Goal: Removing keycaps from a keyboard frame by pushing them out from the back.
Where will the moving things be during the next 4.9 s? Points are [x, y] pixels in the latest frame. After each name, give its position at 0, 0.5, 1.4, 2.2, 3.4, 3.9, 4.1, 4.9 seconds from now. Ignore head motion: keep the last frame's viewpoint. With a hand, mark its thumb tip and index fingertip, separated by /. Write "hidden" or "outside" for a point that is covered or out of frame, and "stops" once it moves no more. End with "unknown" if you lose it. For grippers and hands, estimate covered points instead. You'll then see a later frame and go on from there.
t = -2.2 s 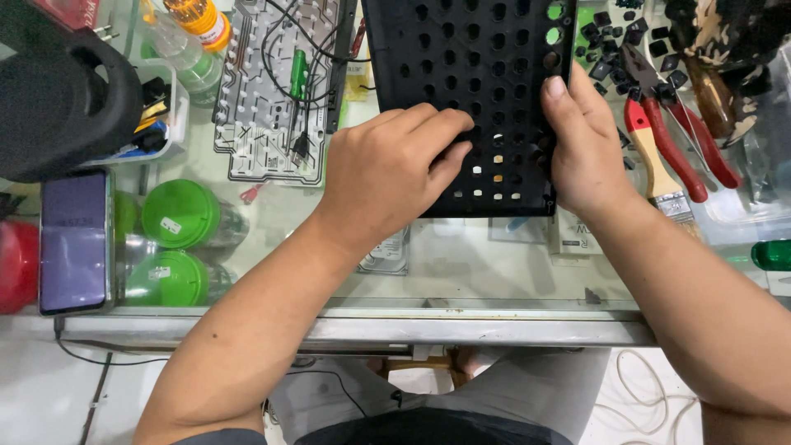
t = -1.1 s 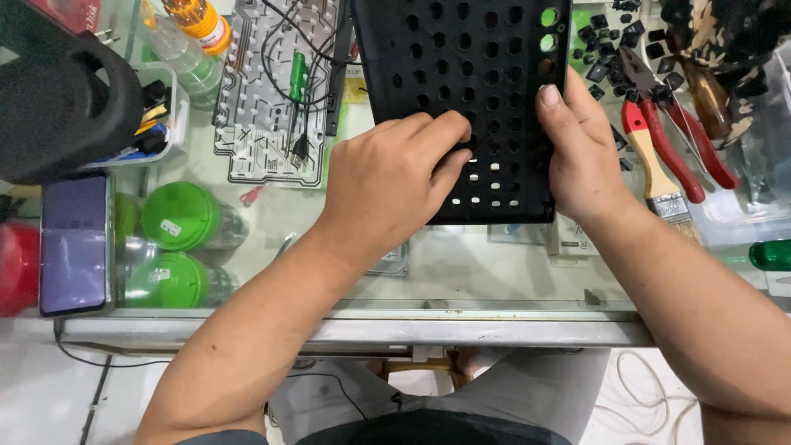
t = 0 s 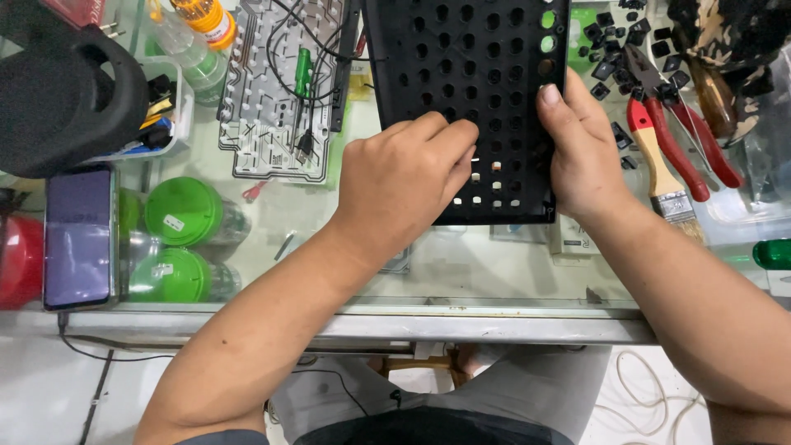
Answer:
black plastic keyboard frame: [470, 99] [472, 95] [470, 100] [469, 100] [459, 104] [454, 108] stops
left hand: [460, 137]/[458, 154] [460, 142]/[458, 144] [457, 142]/[466, 144] [476, 129]/[480, 126] [483, 132]/[482, 130] [460, 142]/[473, 144] [451, 144]/[469, 154] [491, 135]/[492, 133]
right hand: [549, 91]/[521, 73] [555, 84]/[524, 66] [549, 90]/[519, 67] [550, 86]/[519, 75] [542, 95]/[511, 75] [535, 102]/[506, 91] [535, 104]/[509, 88] [536, 100]/[504, 93]

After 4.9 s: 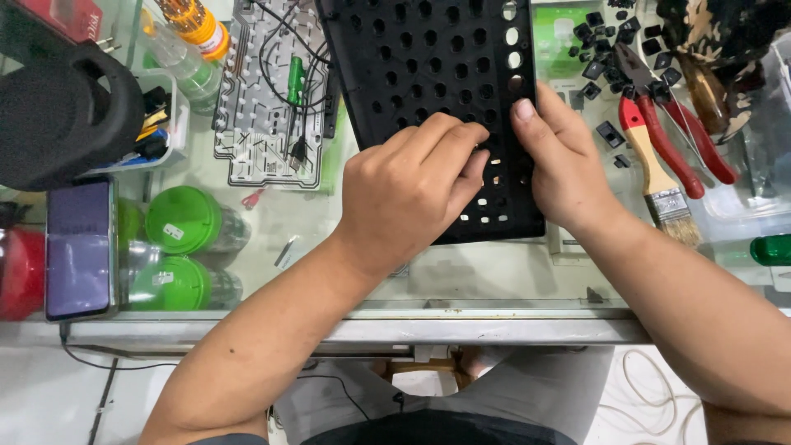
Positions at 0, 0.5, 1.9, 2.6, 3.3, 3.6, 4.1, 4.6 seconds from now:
black plastic keyboard frame: [439, 114] [438, 116] [433, 121] [444, 108] [465, 95] [462, 98] stops
left hand: [476, 140]/[478, 138] [475, 141]/[478, 140] [472, 141]/[475, 147] [446, 116]/[450, 112] [445, 112]/[452, 115] [447, 115]/[452, 118] [445, 116]/[452, 119] [441, 116]/[449, 131]
right hand: [521, 104]/[492, 97] [519, 107]/[491, 100] [515, 112]/[486, 102] [524, 95]/[494, 84] [518, 103]/[514, 60] stops

